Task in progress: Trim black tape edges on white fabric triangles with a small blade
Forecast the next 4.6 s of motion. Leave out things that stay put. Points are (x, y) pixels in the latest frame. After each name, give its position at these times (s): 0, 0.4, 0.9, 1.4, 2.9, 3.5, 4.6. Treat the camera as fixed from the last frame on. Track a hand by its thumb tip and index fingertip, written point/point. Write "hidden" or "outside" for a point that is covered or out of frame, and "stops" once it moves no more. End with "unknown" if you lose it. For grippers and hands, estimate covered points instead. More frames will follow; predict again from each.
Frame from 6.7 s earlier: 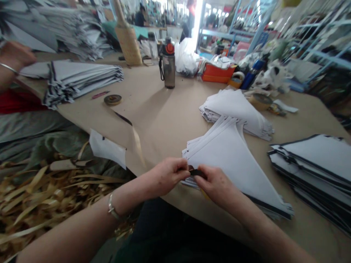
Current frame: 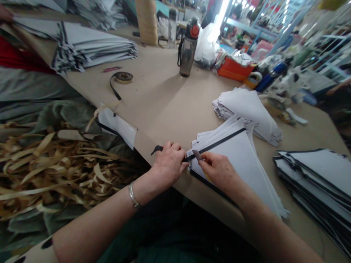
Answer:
small blade with yellow handle: (199, 156) (193, 158) (224, 158) (257, 158) outside (257, 187) (291, 205)
long black tape strip: (185, 159) (186, 159) (190, 160) (195, 162) (221, 165) (243, 190) (245, 188)
white fabric triangle: (236, 162) (236, 162) (236, 162) (236, 162) outside (326, 171) (326, 171)
right hand: (200, 161)/(199, 165) (196, 163)/(195, 163) (189, 162)/(187, 158) (256, 161)/(253, 165) outside (251, 195)/(245, 193) (286, 210)/(279, 211)

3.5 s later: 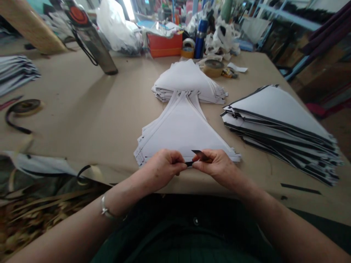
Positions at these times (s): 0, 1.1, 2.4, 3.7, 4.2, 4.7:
small blade with yellow handle: (199, 154) (242, 151) (219, 148) (221, 149) (216, 150) (211, 152)
long black tape strip: (188, 164) (200, 158) (174, 159) (145, 162) (140, 162) (135, 162)
left hand: (186, 167)/(181, 173) (173, 158)/(168, 164) (132, 159)/(132, 163) (64, 159)/(44, 166) unknown
right hand: (193, 165)/(193, 165) (238, 158)/(236, 160) (218, 158)/(218, 155) (219, 159)/(221, 155) unknown

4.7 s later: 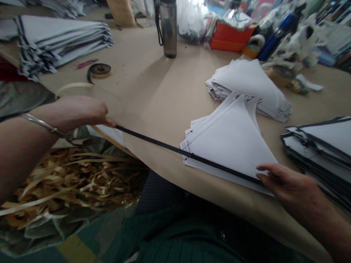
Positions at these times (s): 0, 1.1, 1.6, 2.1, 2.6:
small blade with yellow handle: (269, 174) hidden (203, 153) (194, 157) (199, 163)
long black tape strip: (181, 152) (138, 137) (185, 154) (184, 154) (193, 161)
right hand: (258, 176)/(255, 170) (204, 169)/(193, 157) (206, 158)/(205, 166) (197, 163)/(197, 166) (199, 165)/(198, 168)

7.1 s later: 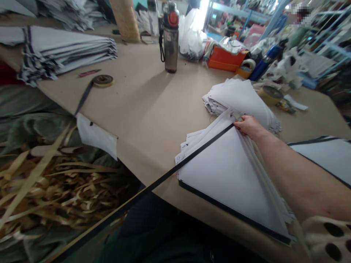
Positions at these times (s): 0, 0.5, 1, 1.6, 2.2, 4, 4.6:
small blade with yellow handle: hidden hidden (207, 137) (188, 154) (182, 168) hidden (256, 167)
long black tape strip: (156, 183) (151, 187) (152, 185) (168, 174) (168, 177) (199, 153) (232, 184)
white fabric triangle: (230, 175) (230, 175) (230, 175) (230, 175) (230, 175) hidden outside
right hand: (233, 125)/(235, 124) (233, 124)/(236, 124) (206, 142)/(208, 143) (190, 159)/(191, 165) (184, 173)/(186, 177) unknown

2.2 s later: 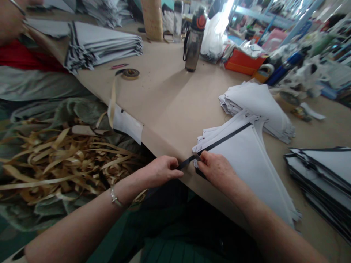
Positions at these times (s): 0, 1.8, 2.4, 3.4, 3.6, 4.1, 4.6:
small blade with yellow handle: (199, 157) hidden (269, 162) (316, 212) (309, 209) (295, 207) (288, 192)
long black tape strip: (185, 163) (215, 145) (246, 174) (257, 186) (255, 186) (252, 185) (250, 183)
white fabric triangle: (244, 162) hidden outside stops
left hand: (182, 174)/(176, 176) (216, 151)/(210, 151) (240, 180)/(228, 185) (233, 172)/(218, 173) (230, 170)/(216, 171) (229, 170)/(217, 171) (230, 171)/(218, 173)

